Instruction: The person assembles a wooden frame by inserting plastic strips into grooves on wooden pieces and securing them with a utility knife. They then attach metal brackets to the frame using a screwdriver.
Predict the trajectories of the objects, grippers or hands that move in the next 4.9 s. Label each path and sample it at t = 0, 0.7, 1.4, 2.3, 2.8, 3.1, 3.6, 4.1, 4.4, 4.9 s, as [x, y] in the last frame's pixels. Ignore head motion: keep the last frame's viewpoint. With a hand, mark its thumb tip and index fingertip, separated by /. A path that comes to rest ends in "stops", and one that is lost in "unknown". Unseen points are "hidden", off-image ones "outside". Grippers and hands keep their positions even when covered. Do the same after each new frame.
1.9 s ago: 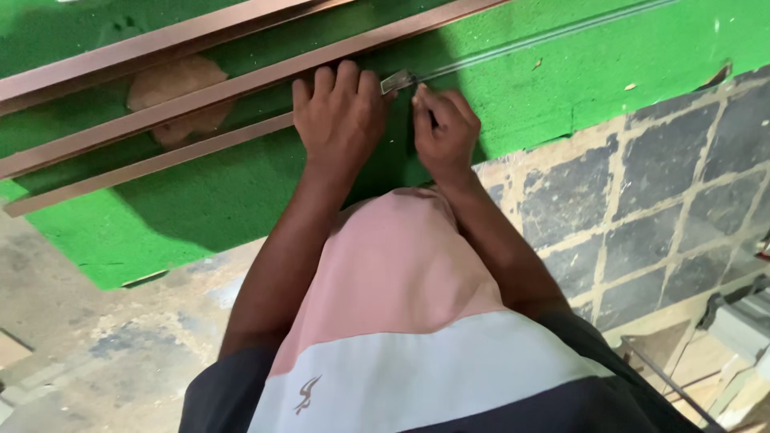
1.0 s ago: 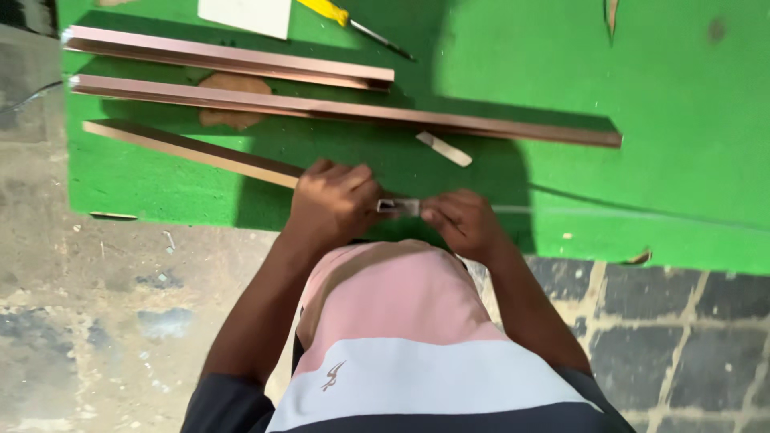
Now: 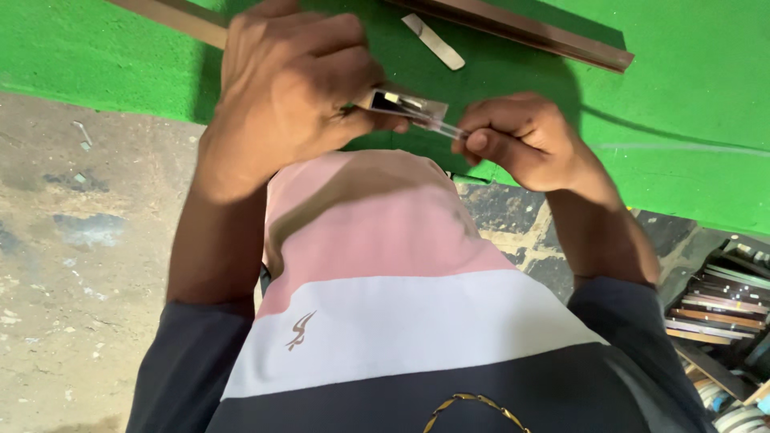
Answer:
copper-coloured frame profile with end bracket: [192, 22] [200, 30] [217, 20] [177, 76] [233, 44] [238, 43] [245, 49] [241, 45] [247, 49] [249, 51]
long clear plastic strip: [656, 147] [649, 104] [645, 126] [637, 130] [589, 130] stops
utility blade with white handle: [433, 42] [433, 42] [433, 42] [433, 42] [433, 42] [419, 40] [405, 81] [384, 93] [382, 97] [378, 101]
left hand: [393, 134]/[353, 96] [397, 142]/[358, 101] [404, 116]/[371, 82] [398, 128]/[357, 98] [360, 100]/[343, 61] [374, 93]/[344, 57] [350, 84]/[336, 54] [359, 98]/[342, 48] [359, 99]/[344, 54] [360, 101]/[348, 59]
right hand: [465, 137]/[461, 145] [456, 131]/[462, 127] [481, 102]/[492, 120] [484, 101]/[492, 102] [431, 74]/[440, 66] [423, 53]/[431, 26] [416, 85]/[417, 78] [388, 97]/[393, 94] [388, 105]/[393, 100] [386, 108]/[388, 107]

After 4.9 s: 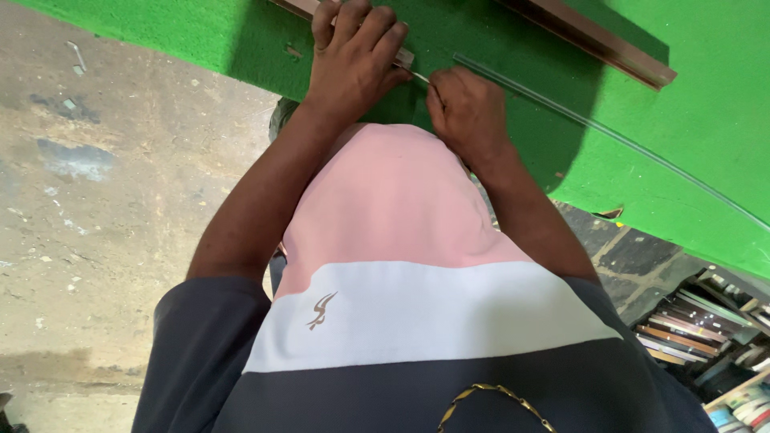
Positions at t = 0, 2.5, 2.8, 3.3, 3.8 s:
copper-coloured frame profile with end bracket: [298, 6] outside outside [430, 63] [430, 63]
long clear plastic strip: [623, 140] [623, 140] [615, 147] [521, 49] [583, 7]
utility blade with white handle: [425, 79] [457, 98] [453, 49] stops
left hand: [400, 74]/[399, 30] outside outside [384, 28]/[386, 13] [568, 61]/[582, 17]
right hand: [429, 87]/[432, 86] [451, 98]/[457, 93] [493, 89]/[499, 86] [537, 67]/[543, 67] [583, 5]/outside

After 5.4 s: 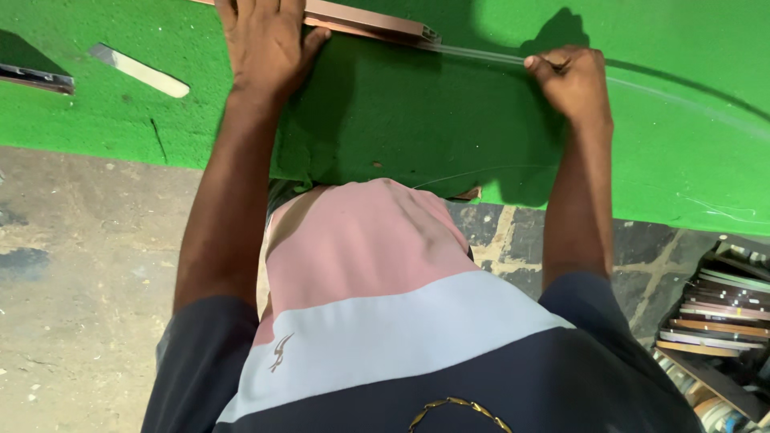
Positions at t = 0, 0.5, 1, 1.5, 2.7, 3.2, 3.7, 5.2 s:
long copper-coloured frame profile: hidden hidden hidden [259, 6] outside outside outside outside
long clear plastic strip: [626, 84] [633, 86] [613, 92] [678, 116] [598, 89] [644, 141] [577, 81] [463, 57]
right hand: [530, 60]/[536, 59] [543, 67]/[549, 66] [513, 65]/[524, 60] [567, 75]/[572, 83] [610, 96]/[606, 94] [524, 72]/[525, 83] [618, 101]/[608, 112] [468, 55]/[471, 70]

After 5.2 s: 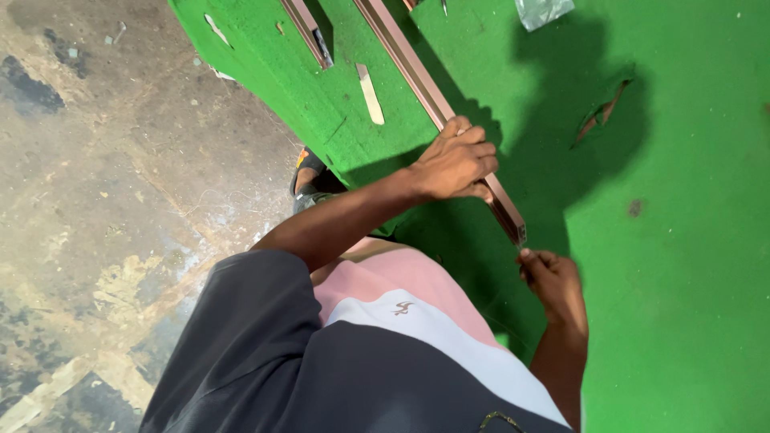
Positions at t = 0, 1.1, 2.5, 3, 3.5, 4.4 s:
long copper-coloured frame profile: [415, 78] [420, 104] [404, 95] [404, 95] [404, 95] [405, 107]
long clear plastic strip: [525, 250] [591, 383] hidden hidden [519, 260] [519, 260]
utility blade with white handle: [369, 94] hidden [330, 78] [335, 88] [392, 127] [508, 258]
left hand: [486, 206]/[482, 174] [483, 198]/[482, 171] [323, 68]/[305, 58] [331, 77]/[306, 72] [348, 128]/[348, 115] [485, 231]/[490, 221]
right hand: [525, 251]/[518, 262] [542, 282]/[555, 288] unknown

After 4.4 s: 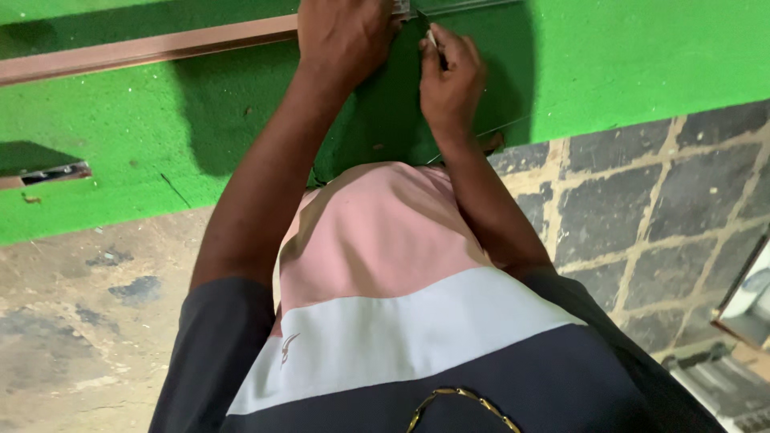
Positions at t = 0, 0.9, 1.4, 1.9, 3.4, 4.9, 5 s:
long copper-coloured frame profile: [168, 47] [173, 51] [179, 53] [158, 45] [126, 227] [268, 9] [259, 10]
long clear plastic strip: [481, 5] [481, 5] [481, 5] outside [740, 1] [591, 19] [591, 19]
utility blade with white handle: [431, 36] [415, 38] [414, 30] [445, 1] [478, 120] outside [368, 18]
left hand: [394, 20]/[382, 7] [386, 17]/[381, 16] [389, 23]/[379, 20] [400, 10]/outside [434, 144]/[397, 119] [346, 30]/outside [348, 27]/outside
right hand: [429, 42]/[435, 27] [424, 48]/[420, 39] [420, 40]/[418, 21] outside [484, 85]/[485, 94] outside [387, 11]/[388, 8]

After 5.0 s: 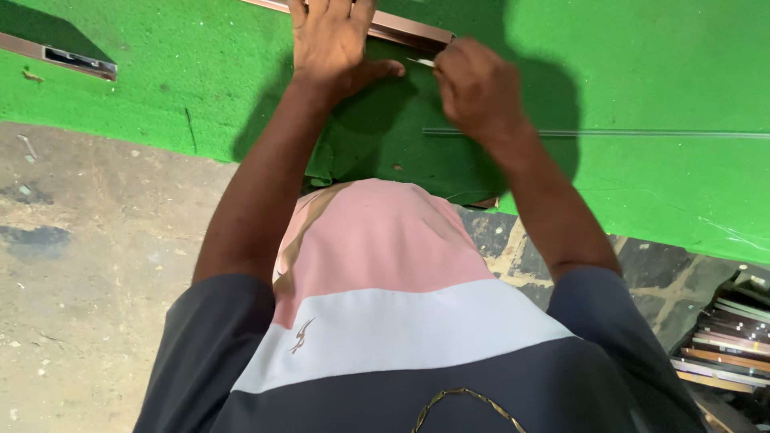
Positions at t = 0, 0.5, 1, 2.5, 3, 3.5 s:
long copper-coloured frame profile: [343, 17] outside outside outside stops
long clear plastic strip: [602, 133] [602, 133] [602, 133] [602, 133] [577, 121] [585, 132]
utility blade with white handle: [428, 64] [409, 36] [418, 24] [596, 33] [597, 25] [597, 25]
left hand: [398, 69]/outside [405, 48]/[378, 1] [396, 1]/outside unknown
right hand: [441, 68]/[443, 65] [428, 44]/[433, 53] [430, 30]/[434, 31] [566, 65]/[578, 58] [498, 131]/[508, 115] [498, 120]/[505, 113]

